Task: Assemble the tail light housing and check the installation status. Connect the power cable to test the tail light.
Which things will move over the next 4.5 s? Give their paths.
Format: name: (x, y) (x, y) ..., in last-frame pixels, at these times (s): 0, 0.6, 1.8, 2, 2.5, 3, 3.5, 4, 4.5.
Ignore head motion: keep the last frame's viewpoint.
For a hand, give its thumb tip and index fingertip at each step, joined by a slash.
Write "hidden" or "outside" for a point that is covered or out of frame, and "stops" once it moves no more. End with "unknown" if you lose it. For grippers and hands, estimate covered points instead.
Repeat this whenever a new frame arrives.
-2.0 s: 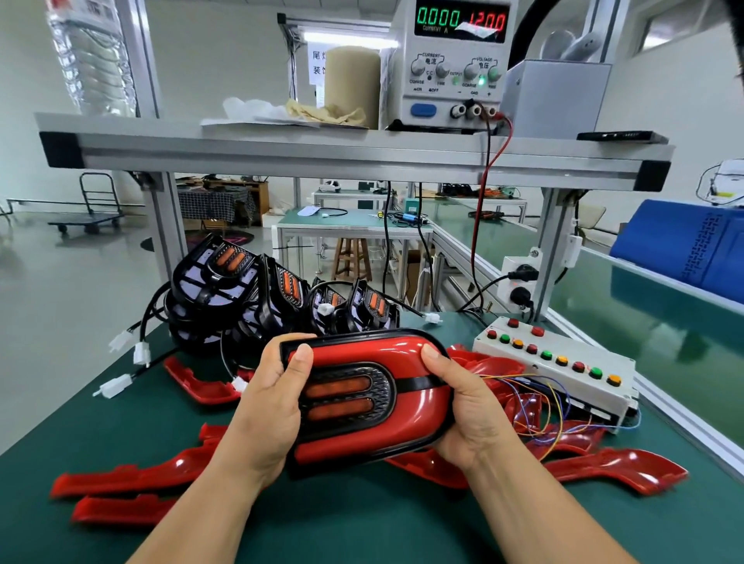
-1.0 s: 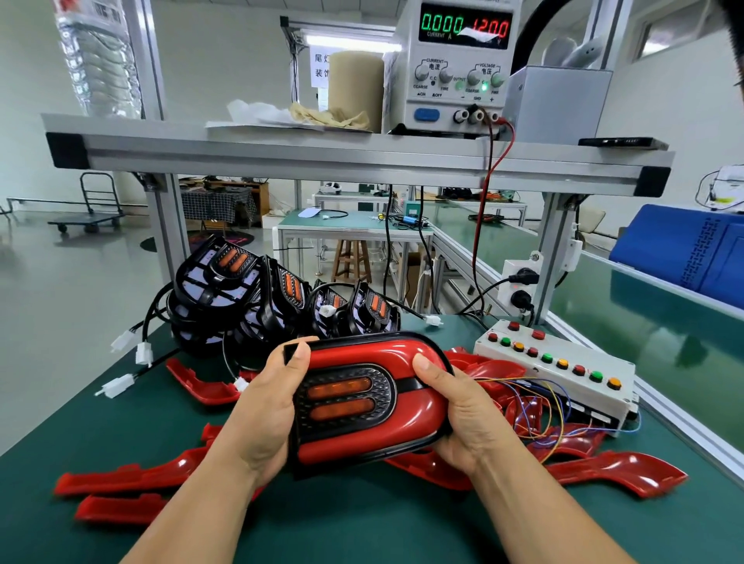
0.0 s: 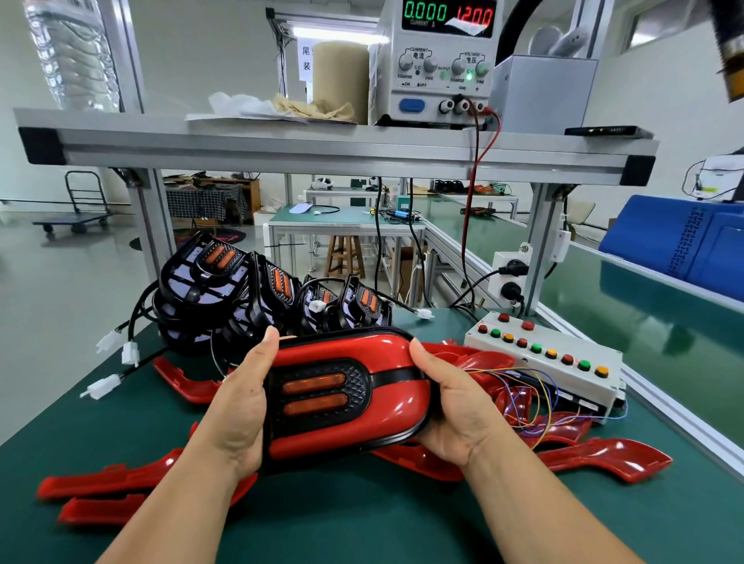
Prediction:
red tail light with black cable: (346, 394) (346, 389) (378, 403) (376, 422) (363, 451) (368, 516) (366, 531) (366, 535) (345, 526)
left hand: (280, 328)/(330, 349) (276, 322)/(330, 343) (247, 472)/(216, 348) (260, 361)/(250, 317) (316, 326)/(315, 334) (316, 267)/(332, 279) (306, 263)/(329, 281) (219, 327)/(211, 366) (378, 348)/(364, 371)
right hand: (401, 345)/(373, 358) (409, 337)/(372, 353) (452, 341)/(403, 373) (456, 366)/(399, 397) (441, 376)/(378, 417) (446, 423)/(417, 469) (452, 404)/(466, 440) (377, 355)/(381, 365) (326, 389)/(318, 395)

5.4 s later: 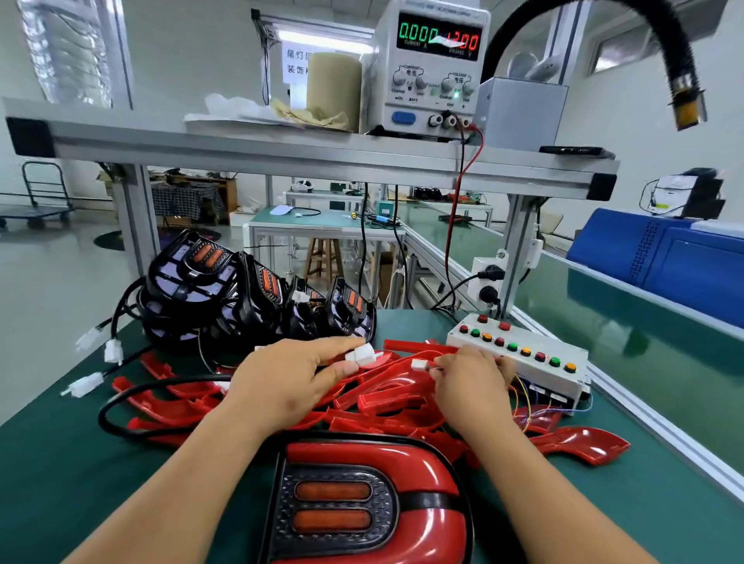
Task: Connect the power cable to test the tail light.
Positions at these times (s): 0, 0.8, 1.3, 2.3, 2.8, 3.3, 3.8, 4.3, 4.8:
red tail light with black cable: (366, 502) (361, 511) (360, 511) (361, 512) (360, 514) (368, 518) (362, 446) (356, 438) (354, 434)
white test connector with colored wires: (420, 365) (393, 373) (391, 375) (380, 389) (377, 393) (386, 382) (381, 377) stops
left hand: (359, 358)/(370, 330) (355, 360)/(353, 392) (366, 384)/(359, 382) (364, 393)/(362, 387) (363, 401)/(362, 393) outside/(358, 413) (312, 534)/(341, 366) (326, 524)/(315, 356) (322, 528)/(312, 359)
right hand: (436, 361)/(435, 366) (405, 373)/(400, 378) (403, 376)/(398, 381) (388, 385)/(387, 390) (383, 386)/(379, 392) (398, 374)/(402, 388) (423, 356)/(421, 351) (418, 349)/(453, 329) (418, 348)/(457, 328)

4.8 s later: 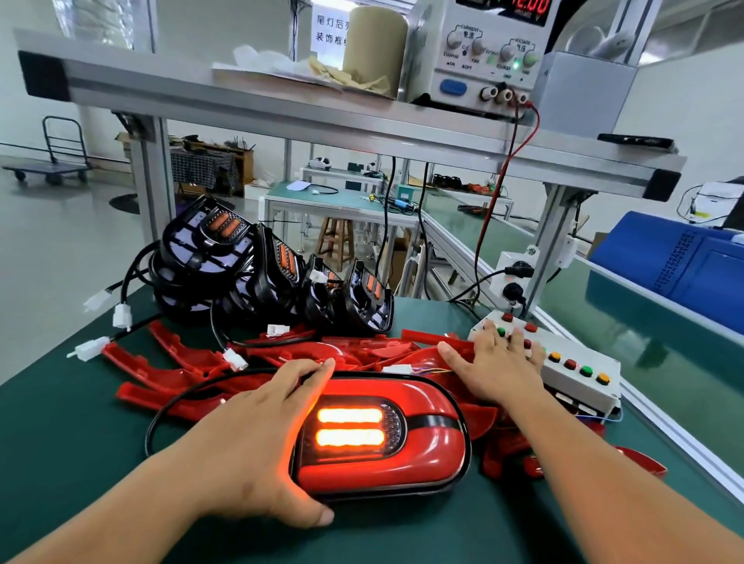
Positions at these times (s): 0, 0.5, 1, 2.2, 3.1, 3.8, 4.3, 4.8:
right hand: (440, 343)/(481, 324) (440, 345)/(466, 334) (450, 343)/(479, 337) (478, 353)/(505, 336) (469, 356)/(502, 336) (454, 340)/(478, 336) (449, 339)/(475, 344) (449, 339)/(474, 344)

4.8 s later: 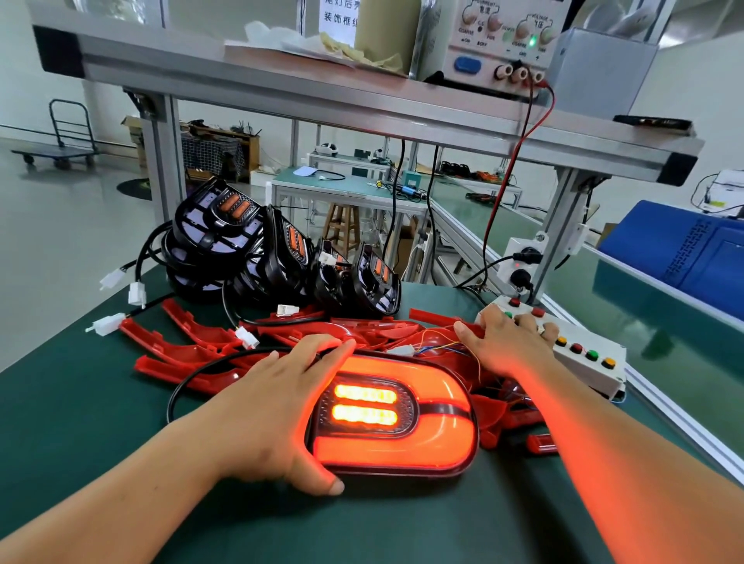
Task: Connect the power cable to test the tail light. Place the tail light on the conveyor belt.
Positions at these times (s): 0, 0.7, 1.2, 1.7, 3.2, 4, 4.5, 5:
red tail light with black cable: (387, 412) (389, 412) (389, 412) (385, 415) (385, 415) (389, 413) (392, 404) (402, 379)
white test connector with colored wires: (407, 350) (407, 350) (407, 350) (416, 353) (443, 357) (572, 374) stops
left hand: (345, 490)/(353, 326) (346, 491)/(354, 324) (344, 493)/(352, 325) (365, 348)/(355, 282) (419, 327)/(416, 301) (262, 373)/(270, 371) (229, 344)/(241, 324) (225, 323)/(245, 316)
right hand: (456, 322)/(480, 328) (457, 322)/(483, 324) (460, 317)/(479, 323) (416, 350)/(412, 342) (423, 331)/(419, 313) (375, 375)/(377, 368) (383, 367)/(382, 361) (412, 342)/(400, 343)

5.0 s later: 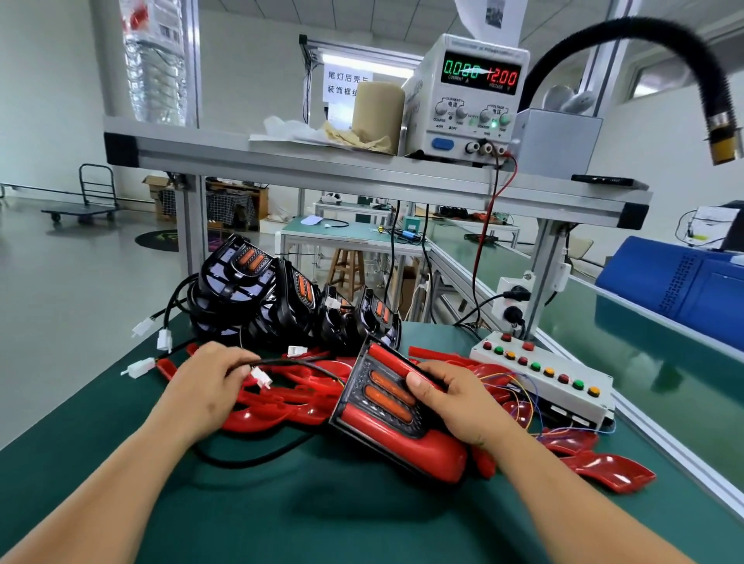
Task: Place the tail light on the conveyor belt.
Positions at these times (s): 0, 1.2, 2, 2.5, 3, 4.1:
red tail light with black cable: (401, 410) (407, 350) (620, 375) outside (729, 332) outside
left hand: (244, 363)/(260, 356) (360, 320)/(393, 314) (563, 347)/(597, 365) (716, 360)/(731, 368) (700, 349)/(693, 338) outside
right hand: (407, 375)/(397, 377) (452, 341)/(420, 342) (589, 401)/(595, 404) outside outside/(742, 331) outside

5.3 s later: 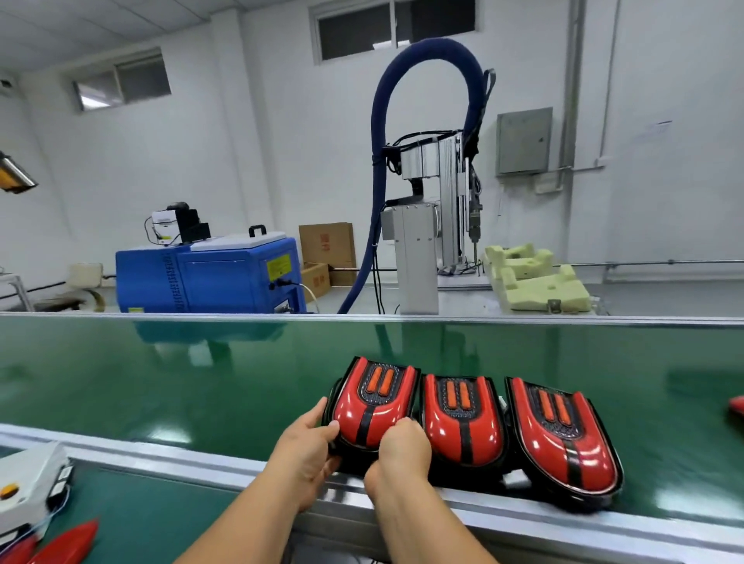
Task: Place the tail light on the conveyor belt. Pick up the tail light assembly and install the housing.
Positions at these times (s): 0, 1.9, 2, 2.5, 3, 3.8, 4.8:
left hand: (337, 427)/(328, 396) (215, 438)/(207, 409) (166, 460)/(158, 427) outside unknown
right hand: (393, 422)/(390, 408) (316, 448)/(311, 461) (257, 447)/(247, 469) outside outside outside outside

